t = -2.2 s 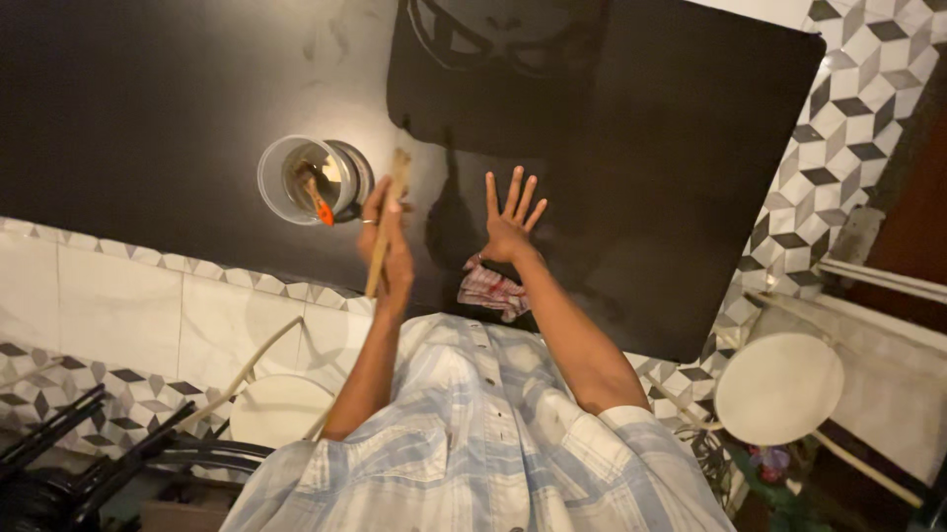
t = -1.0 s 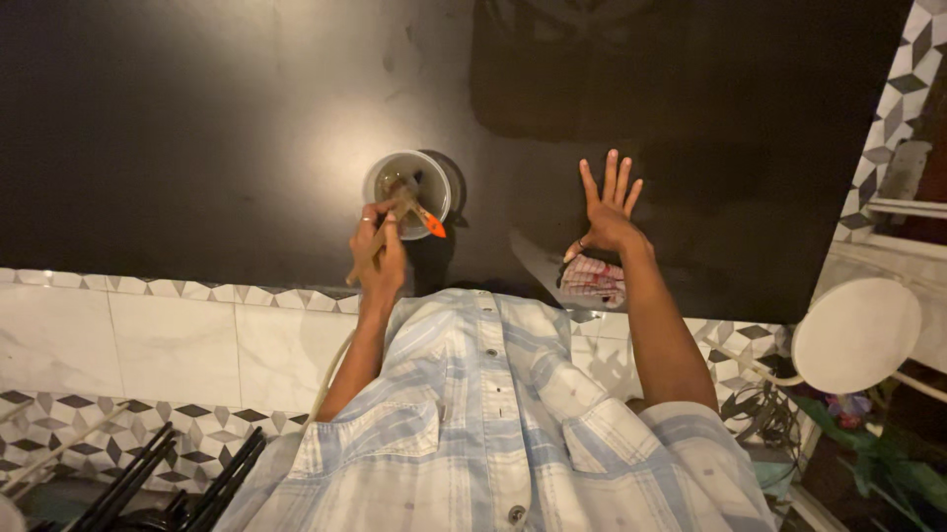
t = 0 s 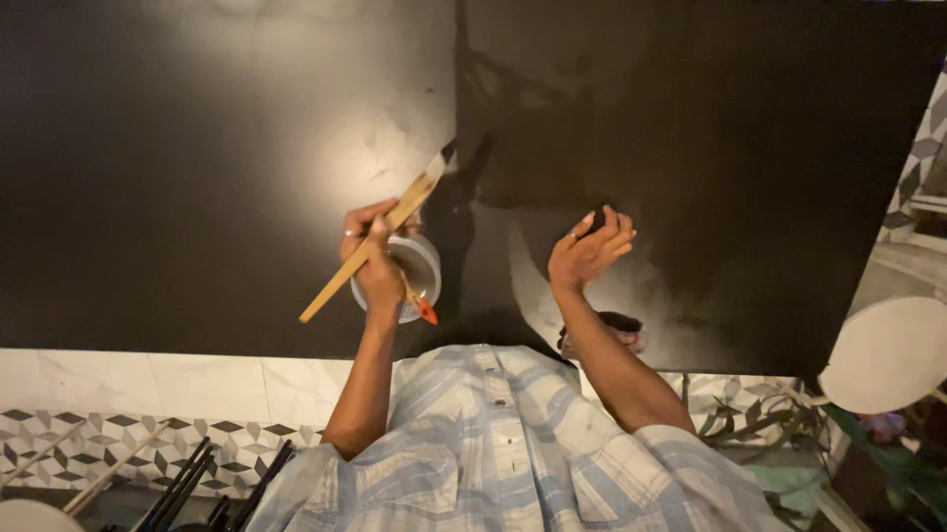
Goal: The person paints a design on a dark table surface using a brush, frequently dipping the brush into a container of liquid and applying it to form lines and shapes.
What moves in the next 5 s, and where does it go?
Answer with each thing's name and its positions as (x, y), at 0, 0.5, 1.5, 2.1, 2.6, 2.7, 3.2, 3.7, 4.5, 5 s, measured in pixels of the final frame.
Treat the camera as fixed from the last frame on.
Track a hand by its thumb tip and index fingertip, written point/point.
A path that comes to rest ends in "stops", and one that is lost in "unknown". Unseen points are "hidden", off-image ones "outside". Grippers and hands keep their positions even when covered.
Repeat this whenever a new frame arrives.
long wooden-handled paintbrush: (379, 232) (418, 156) (358, 128) (346, 126) (419, 153) (427, 156) (435, 149) (463, 164) (461, 149) (485, 134)
left hand: (378, 219)/(390, 207) (429, 143)/(432, 130) (363, 110)/(370, 101) (352, 108)/(359, 98) (430, 136)/(433, 122) (438, 139)/(440, 126) (447, 135)/(448, 122) (477, 150)/(479, 132) (477, 132)/(477, 118) (503, 120)/(504, 105)
right hand: (591, 215)/(609, 207) (551, 237)/(569, 231) (543, 239)/(560, 232) stops

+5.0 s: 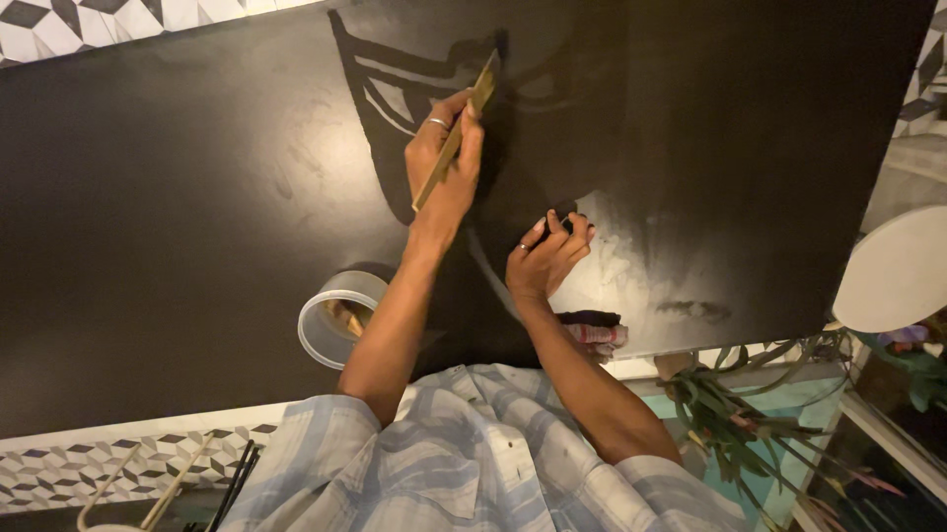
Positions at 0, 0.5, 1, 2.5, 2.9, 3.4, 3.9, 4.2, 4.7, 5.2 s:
long wooden-handled paintbrush: (456, 129) (469, 130) (477, 142) (539, 31) (536, 61) (524, 79) (418, 81) (362, 98) (336, 120) (367, 144)
left hand: (470, 110)/(470, 93) (483, 115)/(482, 97) (490, 125)/(489, 108) (561, 8)/outside (553, 43)/(554, 20) (533, 67)/(536, 42) (432, 57)/(429, 34) (367, 80)/(366, 64) (338, 100)/(338, 87) (369, 128)/(362, 109)

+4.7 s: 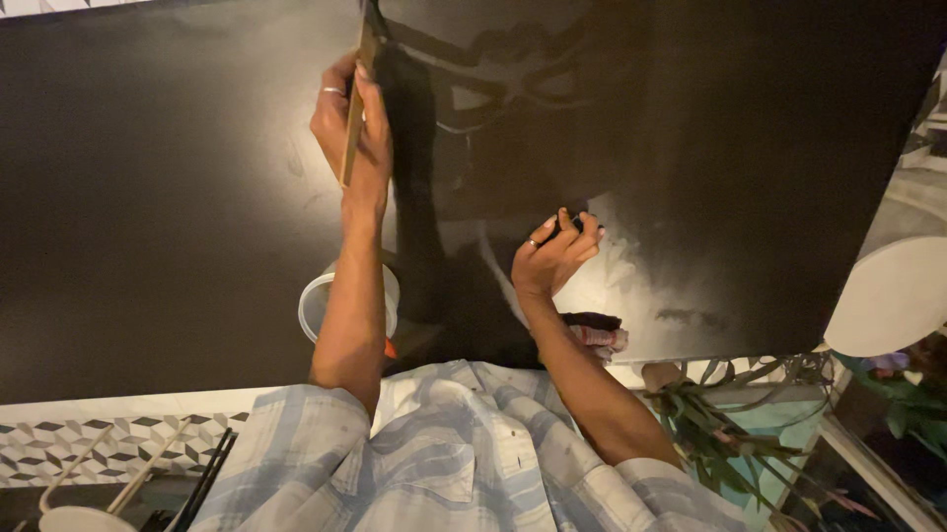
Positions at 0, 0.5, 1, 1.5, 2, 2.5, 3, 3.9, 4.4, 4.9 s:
long wooden-handled paintbrush: (357, 92) (388, 119) (389, 112) (415, 101) (465, 83) (551, 73) (429, 95) (438, 128) (401, 144) (384, 166)
left hand: (362, 71)/(361, 59) (393, 102)/(386, 82) (392, 92)/(393, 77) (420, 83)/(419, 65) (473, 70)/(462, 44) (558, 64)/(553, 32) (436, 79)/(432, 63) (440, 117)/(432, 96) (406, 136)/(394, 106) (385, 152)/(377, 131)

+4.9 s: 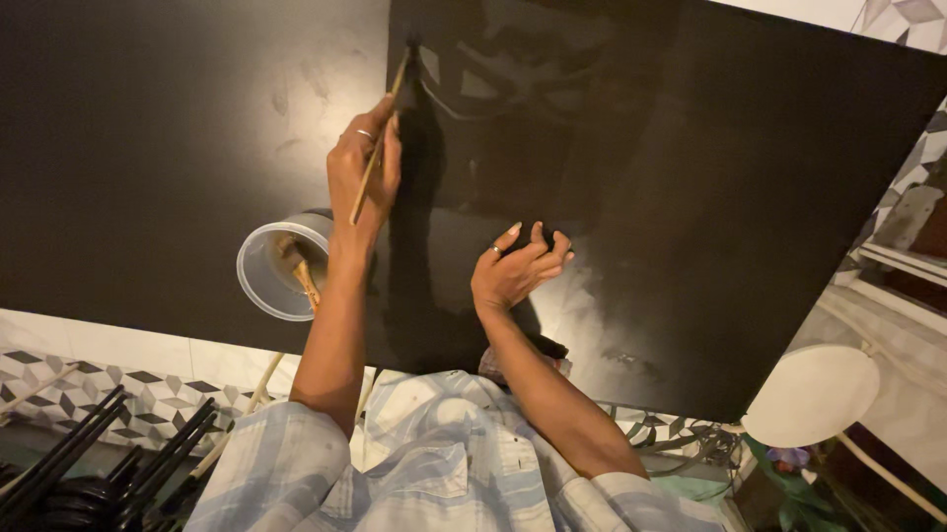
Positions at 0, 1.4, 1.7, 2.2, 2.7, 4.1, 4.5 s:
long wooden-handled paintbrush: (382, 133) (378, 159) (384, 179) (393, 200) (476, 213) (414, 164) (515, 184)
left hand: (386, 119)/(384, 95) (391, 151)/(391, 130) (393, 169)/(392, 150) (409, 190)/(405, 172) (476, 213)/(475, 186) (428, 149)/(423, 130) (519, 182)/(515, 147)

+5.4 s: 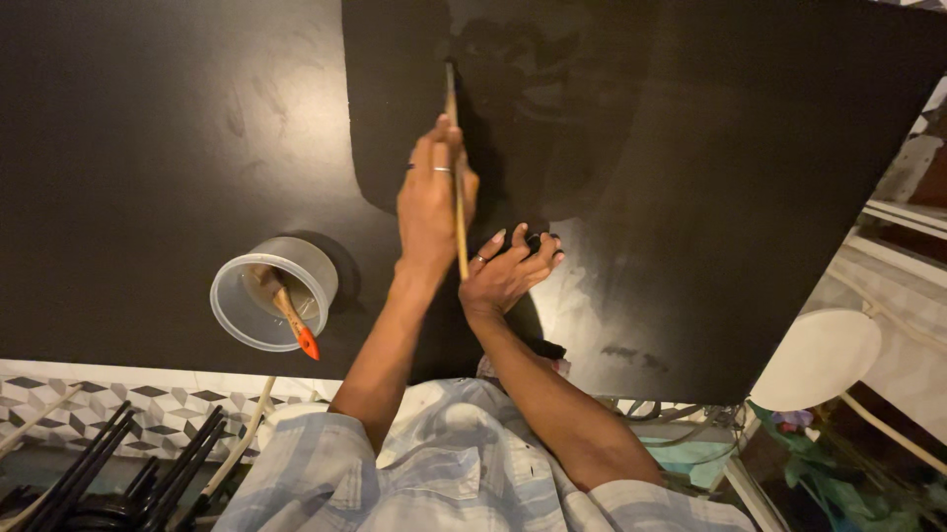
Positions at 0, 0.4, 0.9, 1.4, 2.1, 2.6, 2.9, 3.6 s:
long wooden-handled paintbrush: (456, 170) (443, 153) (474, 136) (426, 117) (437, 127) (468, 187) (450, 207) (351, 317)
left hand: (464, 166)/(450, 125) (455, 134)/(455, 120) (478, 128)/(472, 88) (433, 98)/(430, 77) (443, 118)/(442, 99) (478, 175)/(473, 148) (466, 195)/(460, 174) (352, 304)/(356, 284)
right hand: (500, 236)/(527, 231) (499, 234)/(523, 232) (498, 234)/(520, 226) (497, 232)/(520, 225) (561, 213)/(572, 197) (653, 181)/(665, 154) (655, 181)/(667, 154) (647, 190)/(663, 164)

